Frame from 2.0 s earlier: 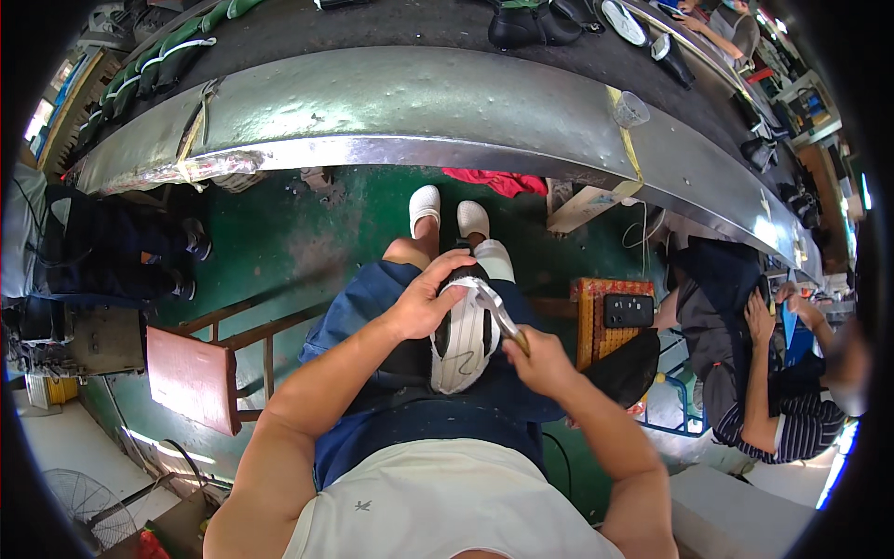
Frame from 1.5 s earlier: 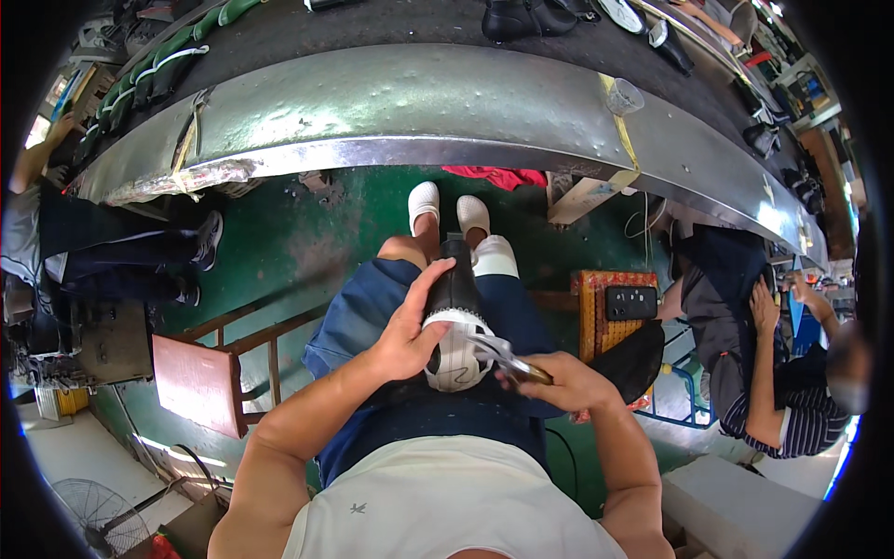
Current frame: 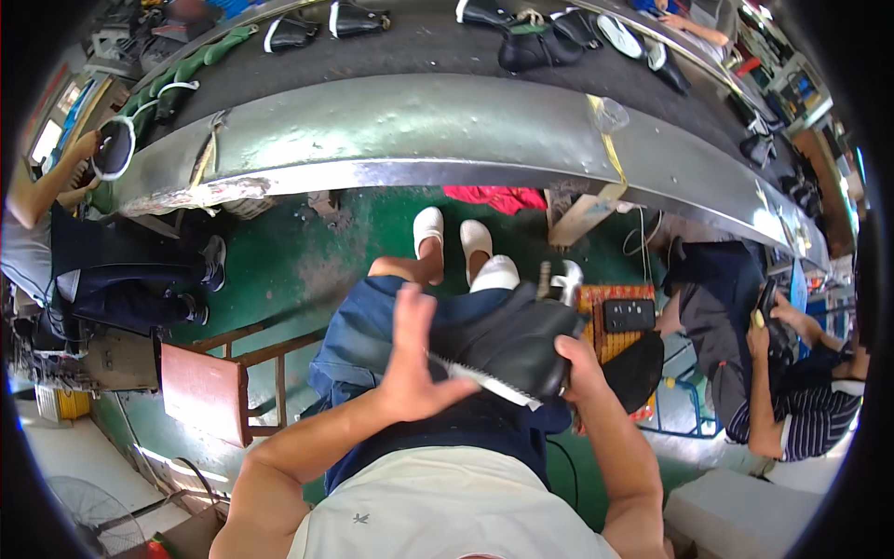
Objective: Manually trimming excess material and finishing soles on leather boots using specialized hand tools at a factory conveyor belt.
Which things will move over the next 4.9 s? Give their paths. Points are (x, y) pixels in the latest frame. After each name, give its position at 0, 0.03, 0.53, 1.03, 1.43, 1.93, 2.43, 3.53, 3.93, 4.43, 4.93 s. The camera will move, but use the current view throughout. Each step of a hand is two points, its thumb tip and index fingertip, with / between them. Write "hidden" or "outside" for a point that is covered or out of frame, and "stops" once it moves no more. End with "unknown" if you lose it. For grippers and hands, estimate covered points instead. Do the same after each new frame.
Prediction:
metal lasting pliers: (566, 291) (573, 288) (546, 349) (502, 351) (503, 346) (508, 347) (490, 336) (491, 283) (491, 292) (490, 331) (528, 337)
black leather boot with white insole: (506, 347) (503, 340) (449, 322) (478, 329) (477, 326) (481, 331) (471, 313) (475, 314) (476, 316) (475, 313) (469, 306)
left hand: (471, 387)/(451, 310) (452, 366)/(415, 299) (474, 300)/(449, 269) (460, 320)/(458, 318) (455, 333)/(453, 323) (456, 330)/(460, 323) (461, 310)/(452, 288) (467, 323)/(476, 292) (471, 325)/(440, 287) (472, 344)/(448, 289) (379, 268)/(445, 262)
right hand: (549, 337)/(528, 320) (558, 336)/(532, 317) (535, 367)/(531, 346) (507, 374)/(494, 373) (514, 382)/(512, 365) (524, 376)/(529, 359) (493, 362)/(498, 355) (498, 300)/(508, 319) (504, 316)/(510, 329) (502, 349)/(509, 354) (533, 319)/(506, 326)

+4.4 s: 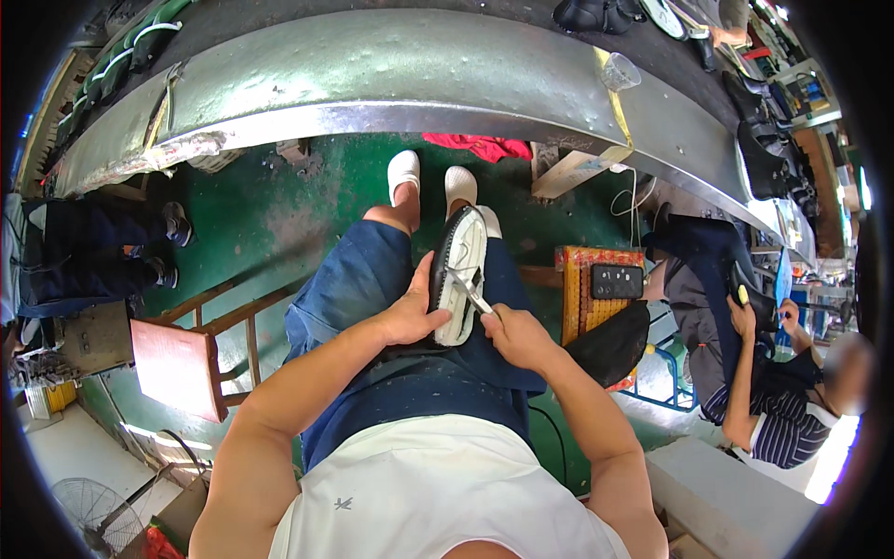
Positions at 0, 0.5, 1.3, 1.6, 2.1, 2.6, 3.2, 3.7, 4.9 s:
metal lasting pliers: (474, 296) (513, 304) (474, 322) (473, 330) (463, 318) (481, 308) (496, 289) (467, 268) (491, 275)
black leather boot with white insole: (458, 277) (453, 271) (448, 303) (449, 300) (440, 302) (439, 285) (441, 287) (446, 289) (442, 298)
left hand: (454, 310)/(429, 249) (354, 232)/(430, 225) (445, 348)/(411, 292) (446, 350)/(410, 292) (418, 298)/(430, 295) (416, 285)/(409, 274) (443, 303)/(442, 265) (443, 313)/(443, 273) (428, 358)/(411, 274)
right hand: (486, 317)/(493, 322) (520, 286)/(490, 291) (504, 339)/(495, 310) (500, 351)/(491, 329) (487, 346)/(491, 330) (498, 335)/(497, 303) (501, 320)/(503, 316) (475, 283)/(488, 287) (470, 304)/(461, 296)

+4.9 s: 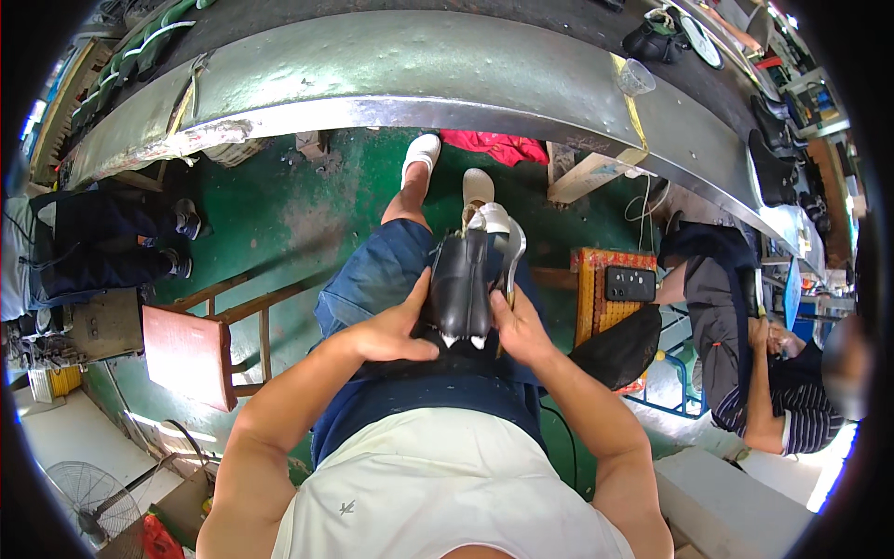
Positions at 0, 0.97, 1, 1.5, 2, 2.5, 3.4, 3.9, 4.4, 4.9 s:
metal lasting pliers: (511, 266) (562, 93) (562, 92) (561, 93) (554, 94) (577, 119) (476, 232) (472, 282) (446, 275) (442, 283)
black leather boot with white insole: (462, 286) outside outside outside stops
black leather boot with white insole: hidden outside outside outside outside (467, 33) (432, 279) (399, 284) stops
left hand: (447, 345)/(432, 262) outside outside outside outside (424, 109)/(421, 109) (441, 282)/(422, 216) (397, 249)/(396, 208) (393, 245)/(393, 210) (394, 247)/(393, 215)
right hand: (490, 293)/(480, 286) (571, 107)/(586, 85) (569, 108)/(583, 85) (572, 109)/(583, 85) (568, 113)/(580, 86) (552, 151)/(538, 124) (459, 263)/(472, 242) (467, 318)/(460, 302) (449, 315)/(448, 306) (459, 316)/(463, 303)

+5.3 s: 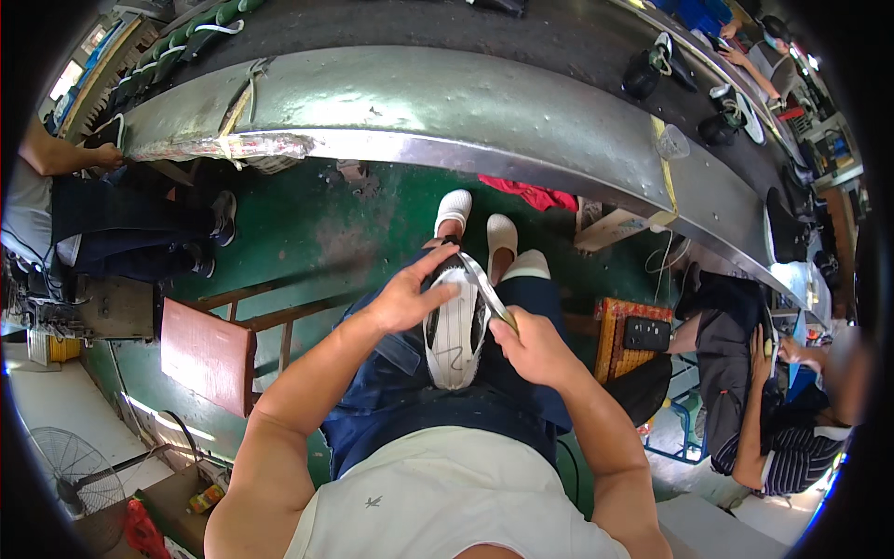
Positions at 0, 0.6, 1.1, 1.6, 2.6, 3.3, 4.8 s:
metal lasting pliers: (489, 293) (509, 324) (561, 344) (522, 335) (533, 320) (517, 322) (547, 348)
black leather boot with white insole: (454, 321) (473, 325) (495, 325) (504, 324) (502, 313) (498, 320) (514, 335)
left hand: (454, 291)/(455, 252) (441, 346)/(449, 300) (489, 354)/(465, 306) (485, 355)/(468, 305) (489, 324)/(493, 290) (482, 335)/(458, 296) (493, 320)/(495, 305)
right hand: (492, 326)/(502, 327) (487, 357)/(491, 332) (546, 372)/(543, 361) (544, 366)/(549, 346) (541, 341)/(546, 335) (519, 337)/(526, 344) (559, 377)/(559, 364)

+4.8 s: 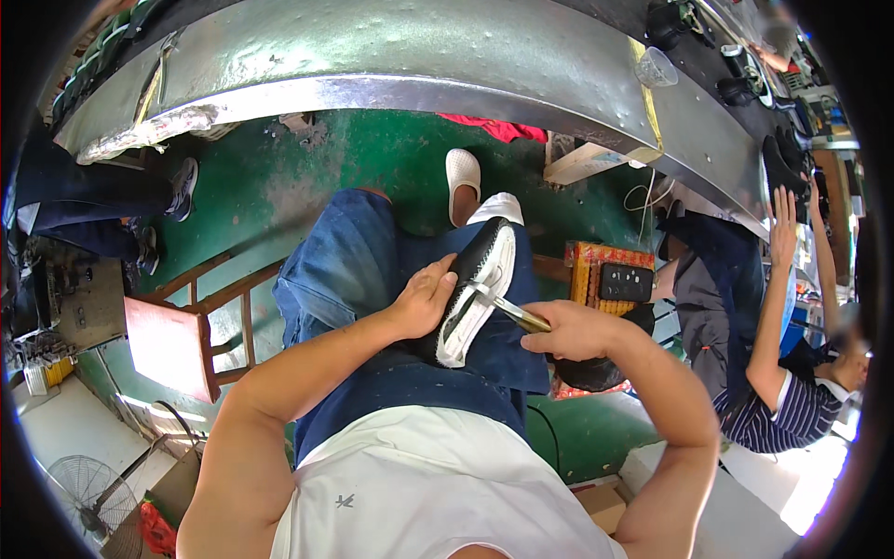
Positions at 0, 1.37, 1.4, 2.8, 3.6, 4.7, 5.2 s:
metal lasting pliers: (511, 309) (509, 294) (509, 294) (503, 332) (482, 327) (522, 317) (523, 304)
black leather boot with white insole: (475, 291) (478, 277) (479, 277) (475, 281) (472, 277) (475, 275) (485, 121)
left hand: (449, 277)/(452, 256) (474, 284)/(482, 238) (472, 283)/(486, 240) (486, 285)/(474, 231) (478, 281)/(469, 229) (479, 287)/(459, 237) (402, 88)/(477, 100)
right hand: (524, 345)/(527, 325) (503, 319)/(505, 328) (504, 319)/(504, 327) (517, 361)/(521, 356) (492, 354)/(499, 334) (523, 332)/(508, 340) (529, 316)/(509, 327)

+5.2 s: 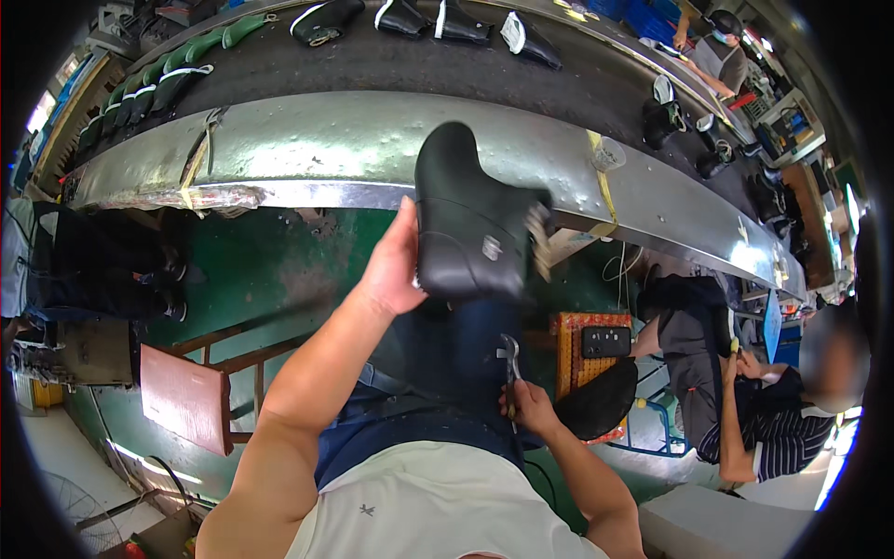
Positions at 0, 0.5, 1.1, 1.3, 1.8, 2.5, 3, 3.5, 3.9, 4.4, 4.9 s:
metal lasting pliers: (511, 370) (526, 294) (530, 154) (526, 155) (527, 152) (530, 150) (530, 153) (526, 160) (532, 174) (518, 166) (501, 144)
black leather boot with white insole: (472, 224) (438, 143) (446, 94) (465, 70) (480, 67) stops
black leather boot with white insole: hidden hidden hidden hidden hidden (290, 27) (290, 27) (290, 27) (294, 29) (290, 39) (344, 88)
left hand: (417, 202)/(466, 208) (384, 139)/(435, 142) (448, 132)/(417, 98) (462, 92)/(431, 69) (445, 112)/(416, 80) (344, 342)/(325, 327) (317, 287)/(310, 286) (302, 68)/(297, 80) (301, 51)/(276, 60) (265, 50)/(261, 64) (305, 164)/(289, 167)
right hand: (518, 379)/(502, 392) (524, 318)/(536, 308) (543, 171)/(556, 153) (539, 170)/(552, 154) (538, 167)/(551, 152) (541, 163)/(554, 148) (543, 170)/(554, 153) (543, 177)/(553, 156) (545, 182)/(556, 164) (534, 179)/(544, 158) (514, 164)/(528, 148)

